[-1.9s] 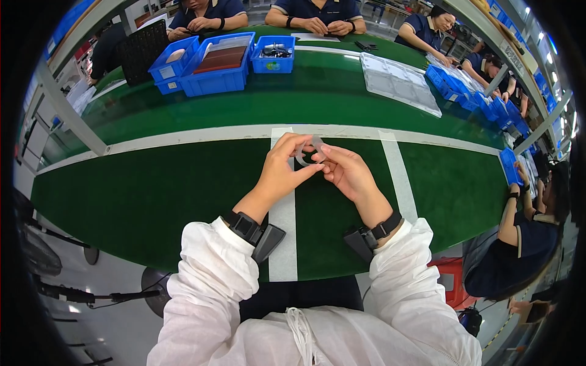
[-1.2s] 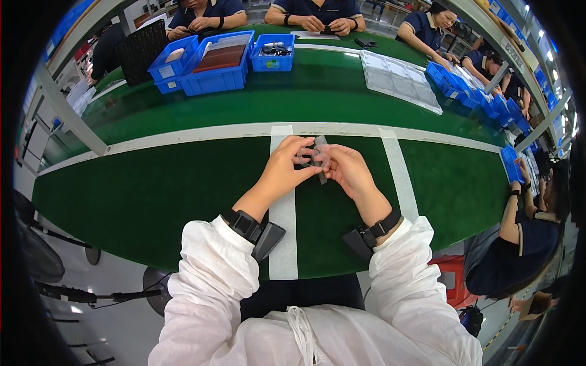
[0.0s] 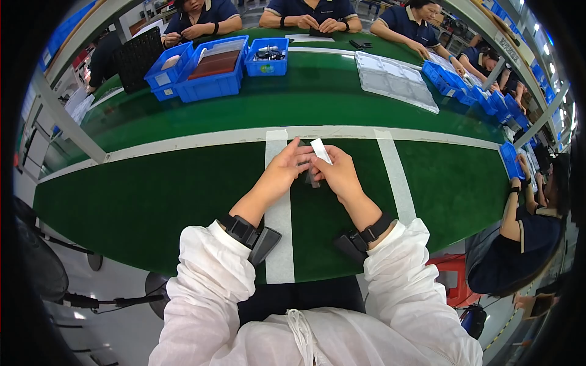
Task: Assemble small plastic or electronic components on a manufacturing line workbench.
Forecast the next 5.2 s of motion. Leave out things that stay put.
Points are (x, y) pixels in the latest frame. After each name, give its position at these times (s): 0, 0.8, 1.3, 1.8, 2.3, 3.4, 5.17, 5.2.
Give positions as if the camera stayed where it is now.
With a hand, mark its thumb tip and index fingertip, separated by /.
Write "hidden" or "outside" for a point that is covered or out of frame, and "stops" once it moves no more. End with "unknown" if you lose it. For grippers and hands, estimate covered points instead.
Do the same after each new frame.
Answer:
translucent plastic film strips: (318, 159) (310, 160) (311, 161) (302, 160) (301, 158) (293, 163) (303, 162) (302, 162)
left hand: (300, 172)/(301, 136) (309, 165)/(314, 155) (297, 151)/(301, 146) (295, 158)/(297, 142) (294, 158)/(303, 140) (301, 150)/(310, 152) (317, 167)/(327, 169) (317, 166)/(326, 168)
right hand: (314, 158)/(313, 150) (309, 158)/(308, 155) (314, 155)/(309, 151) (319, 152)/(320, 146) (306, 162)/(310, 159) (320, 150)/(318, 139) (313, 169)/(303, 143) (311, 169)/(302, 144)

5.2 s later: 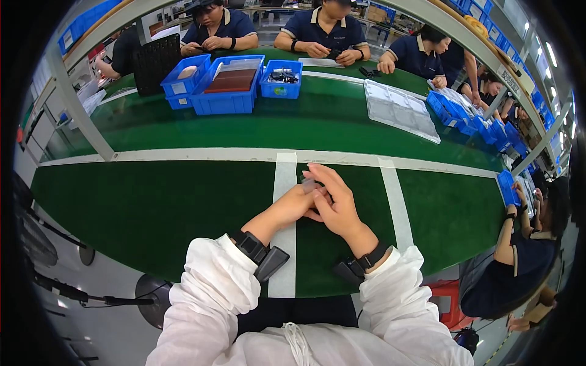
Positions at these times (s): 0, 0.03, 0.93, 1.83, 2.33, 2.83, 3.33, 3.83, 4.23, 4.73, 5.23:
translucent plastic film strips: (309, 185) (308, 185) (312, 187) (308, 185) (289, 191) (281, 172) (286, 166) (313, 184) (314, 178) (316, 185) (317, 186)
left hand: (323, 190)/(331, 193) (322, 190)/(331, 192) (325, 194)/(329, 196) (322, 188)/(327, 195) (310, 190)/(313, 191) (295, 179)/(299, 180) (293, 182)/(283, 157) (313, 187)/(317, 176) (311, 183)/(315, 177) (313, 193)/(321, 198) (314, 198)/(322, 199)
right hand: (319, 192)/(312, 167) (318, 192)/(311, 168) (312, 192)/(309, 176) (312, 190)/(308, 174) (294, 197)/(290, 183) (287, 189)/(288, 172) (294, 182)/(294, 176) (319, 178)/(319, 171) (314, 184)/(317, 167) (326, 179)/(314, 168) (324, 180)/(314, 171)

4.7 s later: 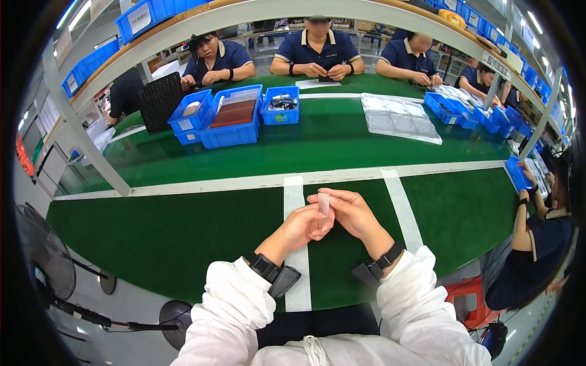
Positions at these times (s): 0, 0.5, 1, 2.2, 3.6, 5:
translucent plastic film strips: (323, 204) (324, 205) (324, 202) (321, 200) (314, 194) (321, 199)
left hand: (321, 212)/(329, 216) (322, 216)/(330, 216) (324, 216)/(329, 218) (318, 209)/(322, 213) (314, 202)/(319, 205) (320, 208)/(323, 212)
right hand: (331, 198)/(319, 189) (330, 199)/(319, 192) (333, 197)/(322, 186) (333, 206)/(325, 196) (335, 204)/(317, 204) (331, 196)/(319, 190)

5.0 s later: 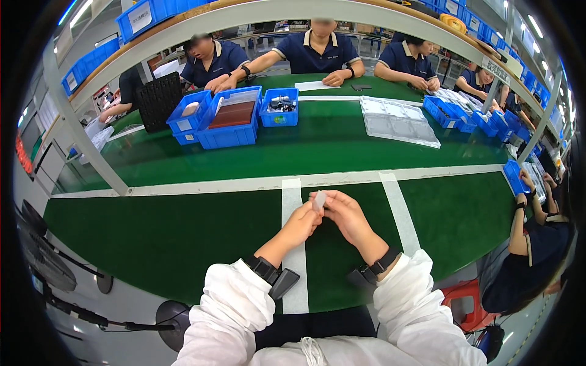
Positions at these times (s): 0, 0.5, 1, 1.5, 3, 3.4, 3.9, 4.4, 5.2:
right hand: (329, 198)/(317, 192) (329, 201)/(324, 190) (334, 197)/(331, 187) (330, 200)/(327, 187) (325, 214)/(315, 207) (336, 217)/(317, 208) (334, 212)/(320, 198) (326, 213)/(314, 200) (330, 217)/(307, 197)

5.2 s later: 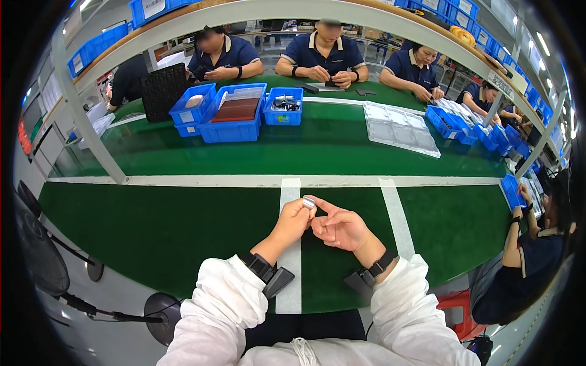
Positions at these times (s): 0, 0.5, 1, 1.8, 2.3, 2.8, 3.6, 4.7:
right hand: (329, 219)/(307, 198) (330, 214)/(320, 184) (319, 232)/(300, 213) (319, 229)/(306, 201) (328, 219)/(320, 190) (326, 217)/(310, 203) (317, 234)/(300, 214) (325, 226)/(311, 205)

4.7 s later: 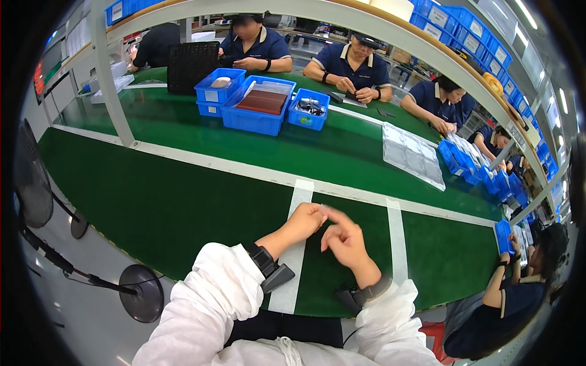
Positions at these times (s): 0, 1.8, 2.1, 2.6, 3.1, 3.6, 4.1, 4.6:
translucent plastic film strips: (321, 211) (323, 200) (324, 200) (325, 200) (329, 199) (326, 201) (334, 213) (336, 221)
right hand: (330, 232)/(322, 209) (327, 251)/(308, 234) (351, 209)/(347, 193) (346, 209)/(346, 194) (360, 203)/(356, 197) (352, 205)/(344, 199) (343, 217)/(336, 197) (337, 223)/(330, 212)

